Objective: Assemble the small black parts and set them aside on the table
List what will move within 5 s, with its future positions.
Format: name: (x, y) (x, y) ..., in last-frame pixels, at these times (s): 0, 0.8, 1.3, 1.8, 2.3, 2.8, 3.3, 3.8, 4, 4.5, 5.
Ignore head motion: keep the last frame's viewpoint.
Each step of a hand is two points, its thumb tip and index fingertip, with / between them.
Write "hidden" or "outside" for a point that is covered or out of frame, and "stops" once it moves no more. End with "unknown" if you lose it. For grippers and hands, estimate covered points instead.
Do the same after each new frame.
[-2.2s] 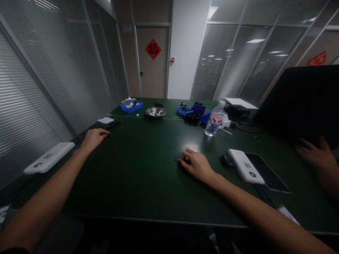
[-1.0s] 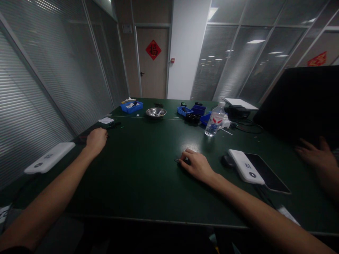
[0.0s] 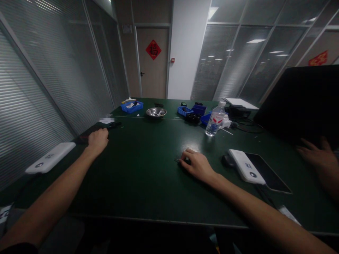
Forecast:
small black plastic part: hidden (164, 158) (172, 167) (168, 161) (168, 161) (168, 161) (169, 162) (169, 161) (169, 162) (170, 163) hidden
left hand: (108, 139)/(108, 136) (154, 163)/(163, 158) (168, 167)/(172, 169) (171, 165)/(173, 160) (172, 165)/(174, 162) (172, 166)/(175, 163) (174, 166)/(177, 163) (174, 165)/(178, 161) (176, 165)/(179, 163) (174, 168)/(180, 162) (173, 167)/(182, 163)

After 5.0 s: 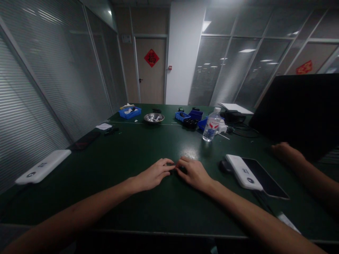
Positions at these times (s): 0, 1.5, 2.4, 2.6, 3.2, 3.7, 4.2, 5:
left hand: (170, 174)/(180, 170) (173, 176)/(173, 171) (110, 144)/(113, 142) (109, 144)/(112, 142) (109, 144)/(113, 143) (109, 143)/(110, 142) stops

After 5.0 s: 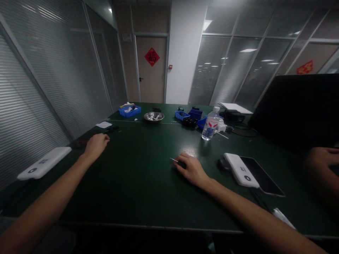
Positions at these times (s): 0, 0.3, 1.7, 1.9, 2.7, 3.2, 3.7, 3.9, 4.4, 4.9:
small black part with metal pin: (180, 163) (180, 163) (179, 163) (179, 165) (178, 168) (177, 168) (177, 170) (178, 167) (177, 170) (179, 167)
small black plastic part: hidden hidden (124, 141) (155, 156) (166, 167) (167, 166) (167, 169) (167, 166) (168, 168) (167, 165)
left hand: (109, 141)/(110, 141) (107, 141)/(107, 141) (125, 143)/(124, 141) (153, 157)/(153, 156) (165, 169)/(168, 166) (165, 168)/(168, 165) (166, 171)/(170, 168) (166, 169)/(170, 165) (167, 170)/(170, 169) (167, 167)/(169, 165)
right hand: (177, 165)/(175, 165) (177, 165)/(175, 165) (176, 166)/(175, 165) (175, 167)/(175, 166) (174, 168)/(173, 169) (173, 168)/(172, 169) (172, 170)/(171, 171) (173, 168)/(171, 168) (173, 171)/(171, 171) (172, 167)/(172, 169)

